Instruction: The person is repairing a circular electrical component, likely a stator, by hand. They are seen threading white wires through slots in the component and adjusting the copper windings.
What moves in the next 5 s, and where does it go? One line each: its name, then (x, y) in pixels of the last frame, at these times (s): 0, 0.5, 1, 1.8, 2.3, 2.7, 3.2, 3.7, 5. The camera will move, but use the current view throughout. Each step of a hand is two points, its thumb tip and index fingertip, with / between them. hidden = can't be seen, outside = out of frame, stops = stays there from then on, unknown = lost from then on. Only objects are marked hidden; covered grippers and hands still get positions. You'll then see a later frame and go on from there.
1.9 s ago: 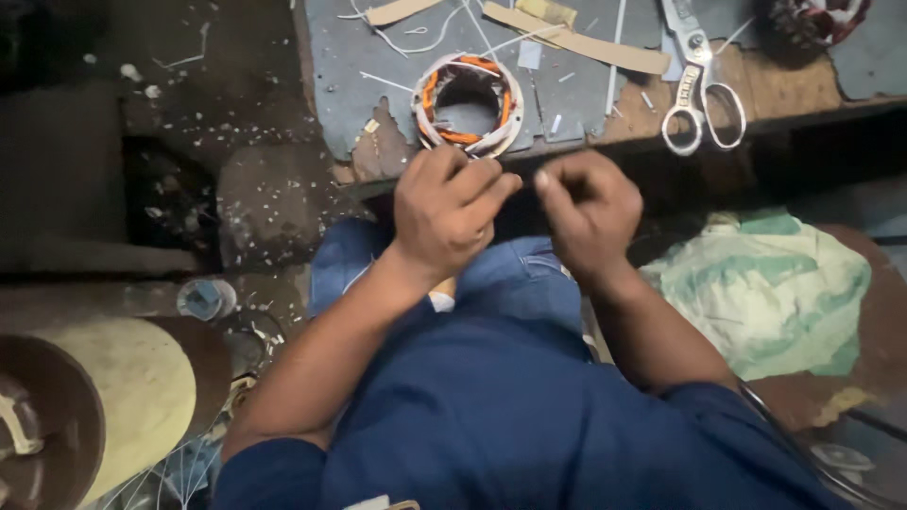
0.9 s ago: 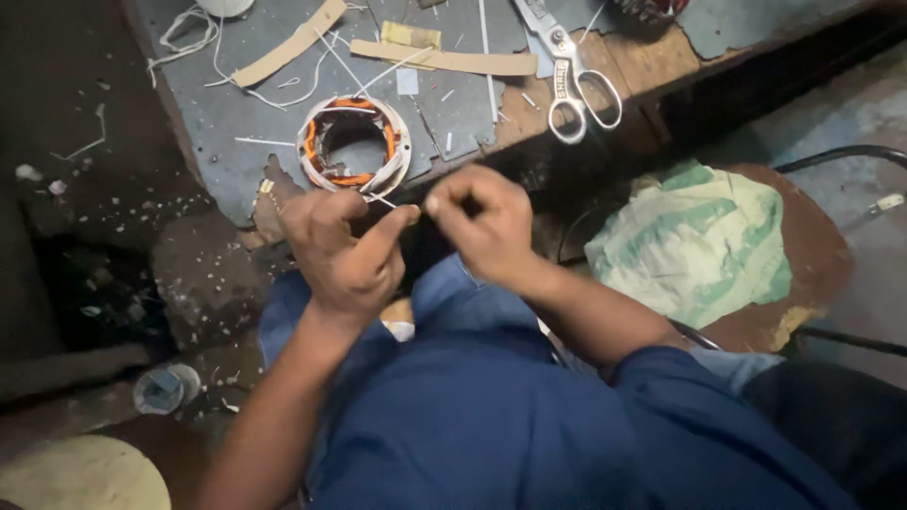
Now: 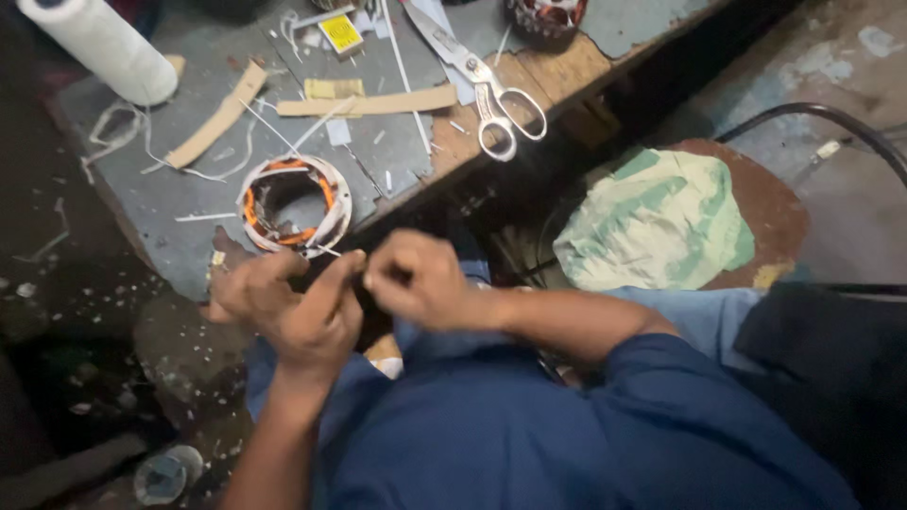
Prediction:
white-sleeved lead wire: (332, 252) (330, 233) (363, 220) (330, 219) (338, 219) (335, 218) (323, 215) (315, 214) (324, 209)
left hand: (348, 261)/(352, 262) (359, 245)/(359, 236) (375, 233)/(363, 221) (357, 238)/(353, 227) (377, 239)/(371, 227) (368, 241)/(366, 228) (360, 240)/(354, 229) (353, 241)/(349, 228) (384, 267)/(373, 245)
right hand: (370, 265)/(378, 260) (409, 219)/(411, 224) (402, 218)/(398, 201) (378, 228)/(381, 224) (388, 225)/(393, 224) (387, 230)/(392, 228) (375, 231)/(380, 228) (367, 233)/(373, 226) (400, 247)/(396, 247)

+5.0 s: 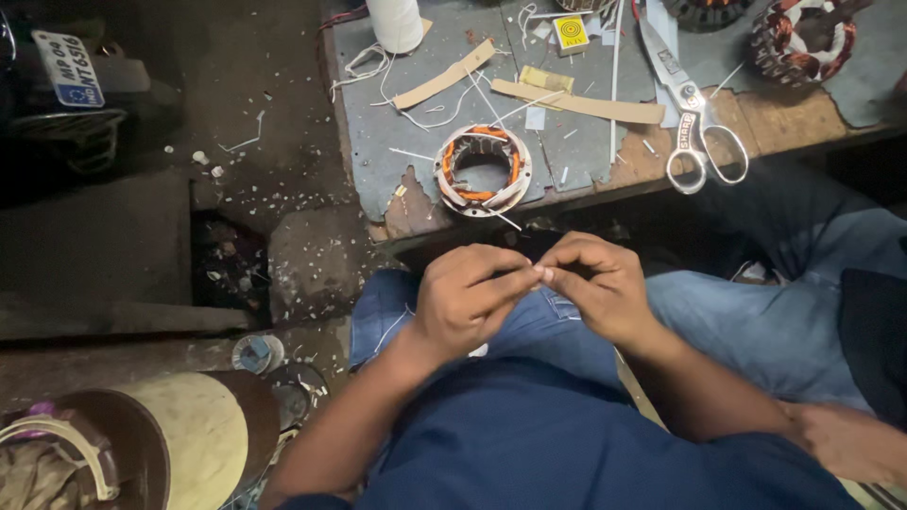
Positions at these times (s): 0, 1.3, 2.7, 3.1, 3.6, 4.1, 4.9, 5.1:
white-sleeved lead wire: (507, 221) (507, 221) (519, 237) (519, 237) (520, 230) (521, 224) (530, 227) (513, 237)
left hand: (533, 290)/(536, 270) (515, 287)/(518, 271) (512, 241)/(509, 223) (515, 241)/(508, 227) (515, 241)/(499, 234) (515, 237)/(501, 231) (524, 239)/(510, 231) (493, 255)/(478, 250)
right hand: (544, 274)/(541, 273) (532, 285)/(513, 277) unknown

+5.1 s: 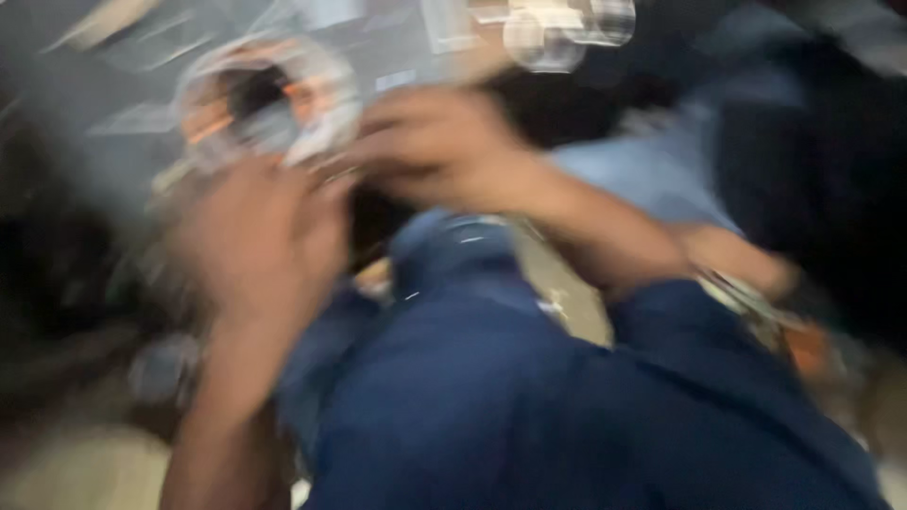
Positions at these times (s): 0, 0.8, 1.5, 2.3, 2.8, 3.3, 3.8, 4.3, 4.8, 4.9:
white-sleeved lead wire: (337, 174) (281, 180) (270, 164) (307, 148) (310, 129) (312, 123) (315, 127) (308, 134) hidden hidden
left hand: (334, 197)/(311, 197) (261, 205)/(255, 206) (267, 182)/(274, 172) (277, 158)/(266, 145) (286, 156)/(269, 137) (294, 147)/(281, 139) (284, 175)/(278, 145) (262, 174)/(213, 146) (274, 206)/(243, 203) (288, 214)/(263, 215)
right hand: (379, 174)/(354, 148) (322, 175)/(295, 151) (302, 163)/(286, 140) (326, 131)/(319, 115) (368, 93)/(325, 98) (358, 89)/(324, 90) (368, 77)/(322, 99) (359, 112)/(316, 95) (281, 127)/(241, 104) (268, 134)/(236, 111)

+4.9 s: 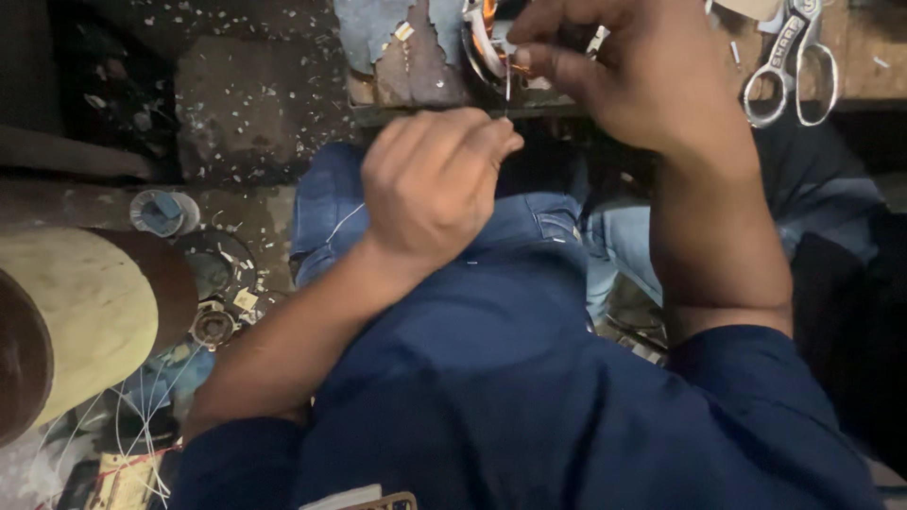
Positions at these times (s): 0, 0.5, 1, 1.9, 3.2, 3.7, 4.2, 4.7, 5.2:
white-sleeved lead wire: (507, 81) (480, 23) (539, 17) (522, 60) (542, 29) (545, 23) (550, 24) (550, 27) (547, 37)
left hand: (513, 136)/(502, 125) (507, 37)/(503, 18) (532, 28)/(537, 20) (513, 33)/(521, 23) (517, 31)/(522, 21) (515, 36)/(519, 23) (521, 38)/(523, 26) (523, 40)/(527, 27) (518, 46)/(527, 30)
right hand: (537, 61)/(537, 28) (566, 37)/(561, 26) (578, 36)/(591, 23) (541, 60)/(554, 45) (548, 52)/(558, 33) (544, 50)/(553, 31) (544, 46)/(554, 31) (546, 48)/(556, 35) (537, 59)/(549, 49)

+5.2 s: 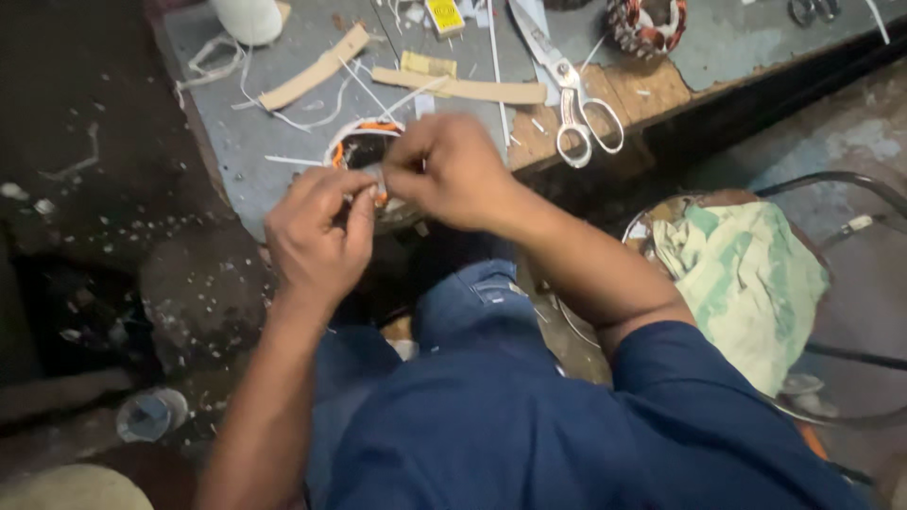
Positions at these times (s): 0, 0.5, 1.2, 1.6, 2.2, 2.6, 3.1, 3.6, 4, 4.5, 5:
white-sleeved lead wire: (380, 178) (376, 186) (373, 189) (372, 187) (370, 200) (370, 184) (372, 186) (349, 215) (366, 196) (358, 199) (347, 195)
left hand: (366, 190)/(364, 179) (364, 195)/(364, 183) (362, 200)/(362, 189) (361, 200)/(361, 188) (360, 199)/(358, 187) (360, 201)/(358, 188) (361, 199)/(358, 189) (363, 199)/(356, 192) (359, 201)/(350, 195) (351, 204)/(346, 189) (346, 197)/(339, 165)
right hand: (385, 191)/(391, 181) (385, 193)/(392, 185) (381, 198)/(385, 184) (384, 201)/(387, 187) (378, 201)/(389, 191) (379, 195)/(386, 185) (379, 196)/(385, 186) (432, 109)/(432, 113) (449, 60)/(461, 67) unknown

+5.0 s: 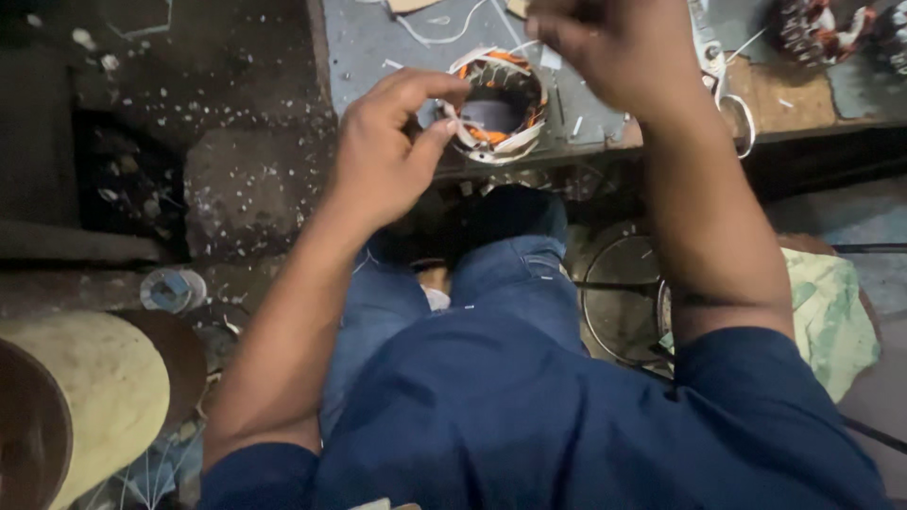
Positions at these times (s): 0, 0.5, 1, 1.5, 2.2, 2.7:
white-sleeved lead wire: (456, 119) (472, 121) (476, 117) (478, 114) (479, 128) (476, 119)
left hand: (454, 121)/(459, 84) (471, 123)/(467, 110) stops

